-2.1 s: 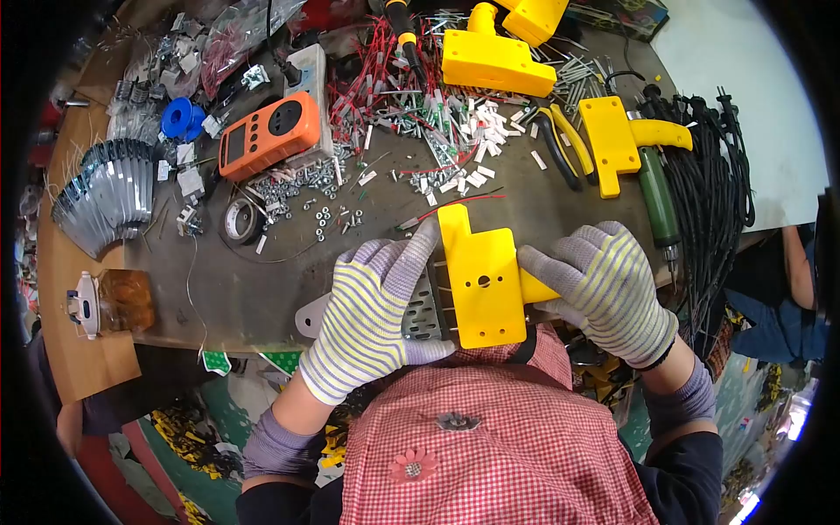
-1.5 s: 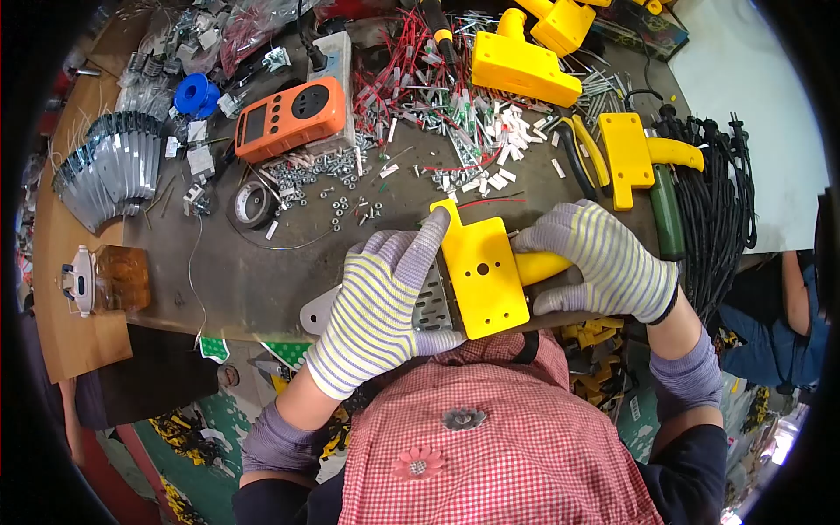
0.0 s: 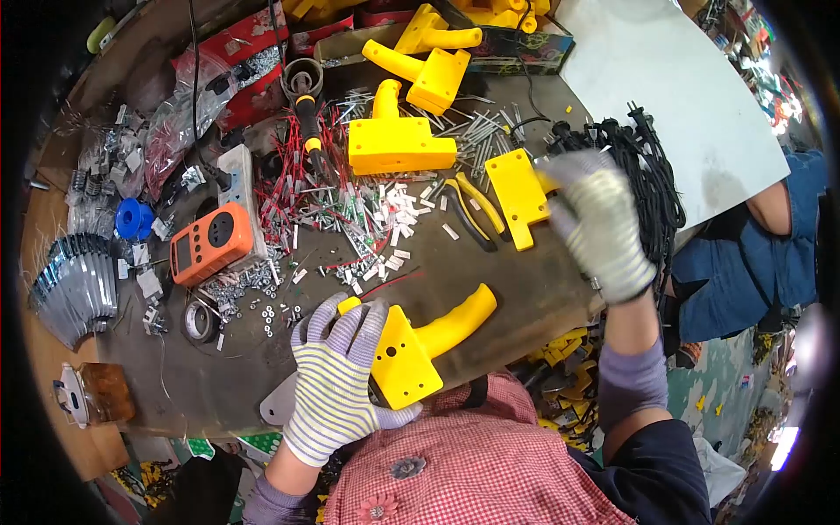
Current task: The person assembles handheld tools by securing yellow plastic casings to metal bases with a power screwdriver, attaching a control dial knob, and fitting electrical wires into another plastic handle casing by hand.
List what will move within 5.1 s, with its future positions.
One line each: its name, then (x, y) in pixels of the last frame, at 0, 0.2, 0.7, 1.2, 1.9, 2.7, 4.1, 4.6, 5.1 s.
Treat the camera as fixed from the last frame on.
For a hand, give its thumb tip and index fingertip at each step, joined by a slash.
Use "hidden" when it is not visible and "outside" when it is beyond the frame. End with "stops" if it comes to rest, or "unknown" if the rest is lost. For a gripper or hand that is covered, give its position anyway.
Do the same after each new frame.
yellow plastic casing half: (518, 189) (517, 178) (398, 116) stops
green power screwdriver: (574, 232) (574, 232) (587, 216) (605, 194) (519, 253) (514, 258) stops
left hand: (416, 408)/(375, 305) (417, 406)/(377, 308) (419, 405)/(378, 309) (414, 406)/(380, 307) (415, 402)/(382, 307) (271, 340)/(262, 336) (346, 366)/(337, 347) (382, 411)/(337, 345) (382, 408)/(342, 345)
right hand: (554, 205)/(546, 161) (572, 172)/(560, 137) (511, 165)/(520, 111) (613, 204)/(586, 174) (578, 204)/(543, 201) (576, 210)/(533, 198) (571, 200)/(532, 202) stops

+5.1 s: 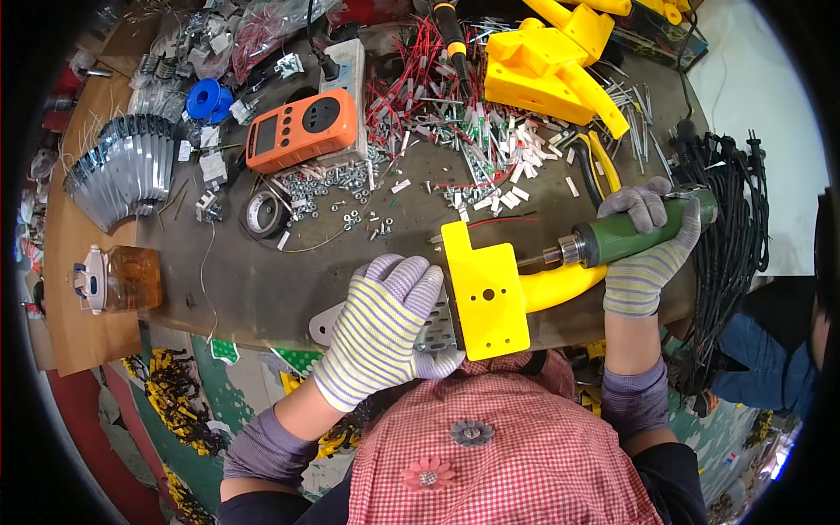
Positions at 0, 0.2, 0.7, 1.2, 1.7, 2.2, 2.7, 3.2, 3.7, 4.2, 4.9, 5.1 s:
yellow tool casing with metal plate: (487, 297) (487, 297) (485, 295) (485, 295) (484, 296) (484, 296) (486, 296) (485, 295) (482, 296) (487, 296) (484, 330) (484, 330)
green power screwdriver: (633, 230) (633, 230) (672, 280) (651, 301) (649, 300) (647, 301) (644, 302) (643, 301) (638, 297) (653, 156) (665, 185) (665, 185)
left hand: (453, 355)/(436, 274) (453, 354)/(436, 274) (330, 217)/(327, 204) (433, 353)/(428, 348) (443, 354)/(441, 350) (445, 355)/(440, 348) (449, 351)/(446, 337) (448, 354)/(446, 341) (446, 355)/(444, 347) (408, 356)/(395, 269) (429, 322)/(424, 290) (443, 254)/(434, 223)
right hand: (694, 199)/(666, 186) (697, 200)/(667, 183) (735, 272)/(710, 235) (721, 288)/(694, 256) (716, 281)/(689, 253) (715, 284)/(689, 262) (714, 285)/(687, 262) (711, 278)/(683, 257) (705, 270)/(683, 248) (653, 194)/(675, 148) (525, 158)/(519, 148) (535, 167)/(528, 139)

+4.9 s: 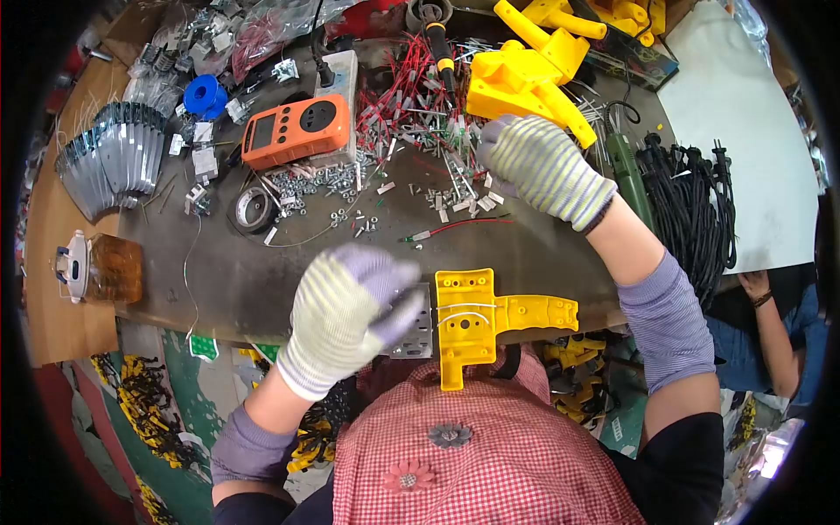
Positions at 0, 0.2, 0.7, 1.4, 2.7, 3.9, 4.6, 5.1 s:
red-wired indicator light: (457, 223) (460, 222) (447, 211) (434, 238) (355, 385) (446, 211) hidden hidden
red-wired indicator light: hidden hidden (476, 244) (449, 259) (449, 261) (452, 249) (457, 237) (456, 234)
left hand: (413, 310)/(409, 278) (425, 248)/(419, 219) (405, 254)/(397, 240) (416, 279)/(406, 265) (344, 394)/(340, 388) (439, 215)/(439, 231) (338, 181)/(360, 195) (432, 311)/(420, 285)
right hand: (502, 165)/(496, 156) (511, 170)/(505, 146) (491, 284)/(490, 269) (481, 294)/(478, 280) (429, 432)/(423, 421) (463, 282)/(455, 273) (466, 280)/(457, 268) (469, 279)/(464, 268)

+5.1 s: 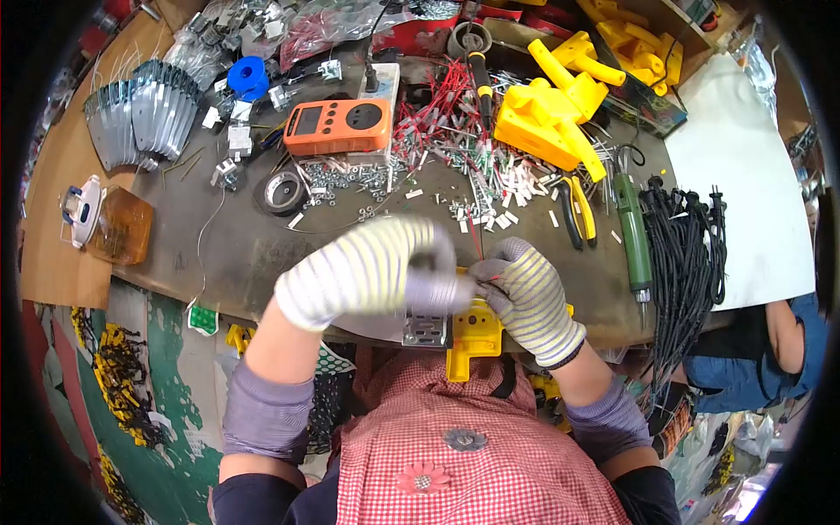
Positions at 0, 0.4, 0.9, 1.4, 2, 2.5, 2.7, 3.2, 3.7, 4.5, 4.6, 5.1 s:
yellow tool casing with metal plate: (475, 322) (476, 317) (486, 332) (491, 366) (489, 374) (473, 321) (476, 324) (476, 324) (484, 331) (468, 326) stops
red-wired indicator light: (476, 241) (478, 244) (508, 304) (499, 410) (528, 367) (492, 258) (489, 258) (491, 257) (480, 249) (483, 256) stops
left hand: (454, 302)/(442, 280) (439, 169)/(438, 180) (419, 377)/(445, 298) (491, 396)/(477, 335) (481, 409)/(475, 345) (454, 300)/(438, 268) (453, 287)/(448, 254) (467, 282)/(462, 270) (469, 322)/(462, 297) (450, 290)/(456, 275) stops
right hand: (483, 285)/(479, 274) (476, 285)/(479, 276) (491, 323)/(508, 281) (495, 376)/(499, 340) (477, 392)/(493, 352) (481, 282)/(499, 252) (506, 270)/(512, 252) (498, 273)/(512, 228) (476, 274)/(478, 264) (460, 308)/(467, 294) (461, 309)/(466, 297) (463, 315)/(466, 301)

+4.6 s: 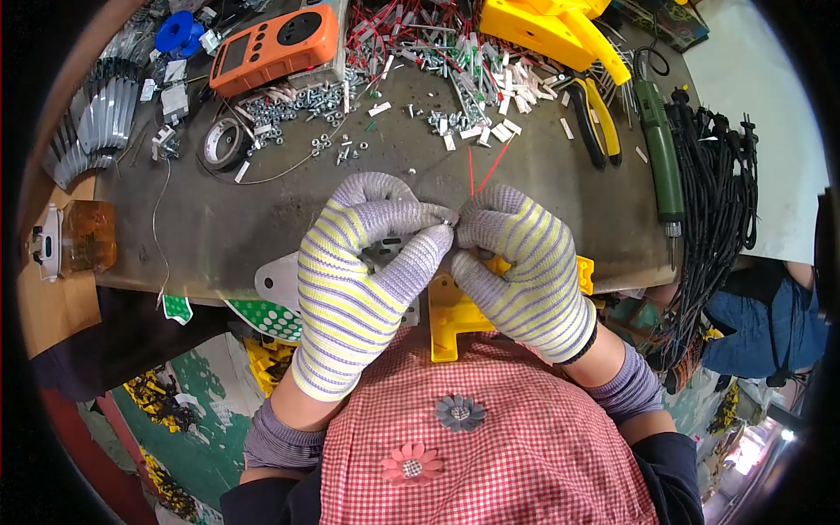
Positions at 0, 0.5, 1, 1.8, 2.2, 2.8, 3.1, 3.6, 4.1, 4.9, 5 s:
small white insulating sleeve: hidden hidden hidden hidden hidden hidden hidden hidden (506, 217) (450, 250) (446, 256)
left hand: (436, 239)/(439, 217) (440, 236)/(438, 222) (449, 254)/(435, 243) (436, 270)/(432, 250) (442, 266)/(438, 248) (441, 270)/(435, 249) (433, 260)/(427, 236) (438, 256)/(433, 235) (429, 254)/(430, 236) (434, 269)/(431, 246) (426, 276)/(426, 251)
right hand: (451, 259)/(457, 242) (455, 267)/(457, 247) (493, 261)/(479, 234) (480, 276)/(477, 245) (483, 253)/(485, 233) (491, 247)/(498, 239) (520, 110)/(507, 94) (518, 106)/(509, 94) (515, 228)/(515, 200) (480, 252)/(470, 233) (470, 256)/(459, 234)

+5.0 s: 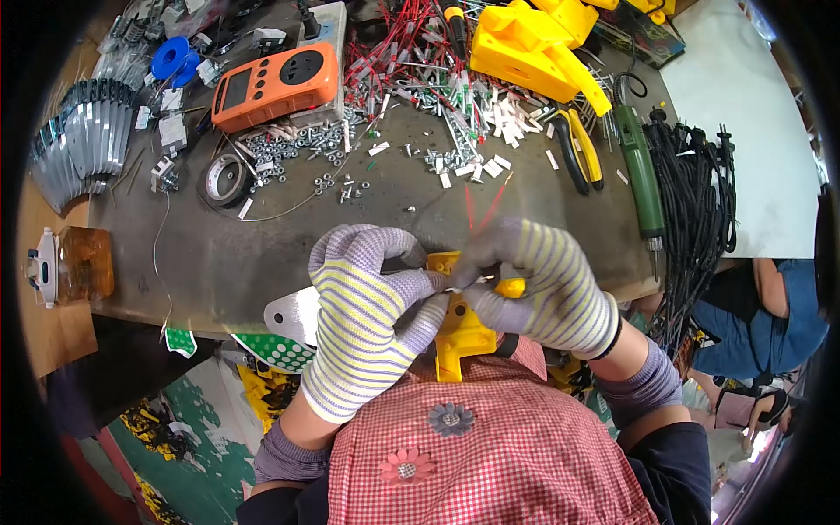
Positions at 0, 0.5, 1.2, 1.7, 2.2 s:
black power cord: hidden hidden (703, 206) (597, 230) (605, 230)
small white insulating sleeve: (450, 289) (466, 281) hidden hidden hidden
left hand: (432, 307)/(431, 285) (434, 294)/(442, 280) (422, 361)/(414, 263) (265, 231)/(261, 221) (327, 144)/(338, 135)
right hand: (473, 288)/(463, 269) (488, 282)/(499, 262) (718, 118)/(709, 95) (621, 240)/(644, 203) (546, 344)/(535, 326)

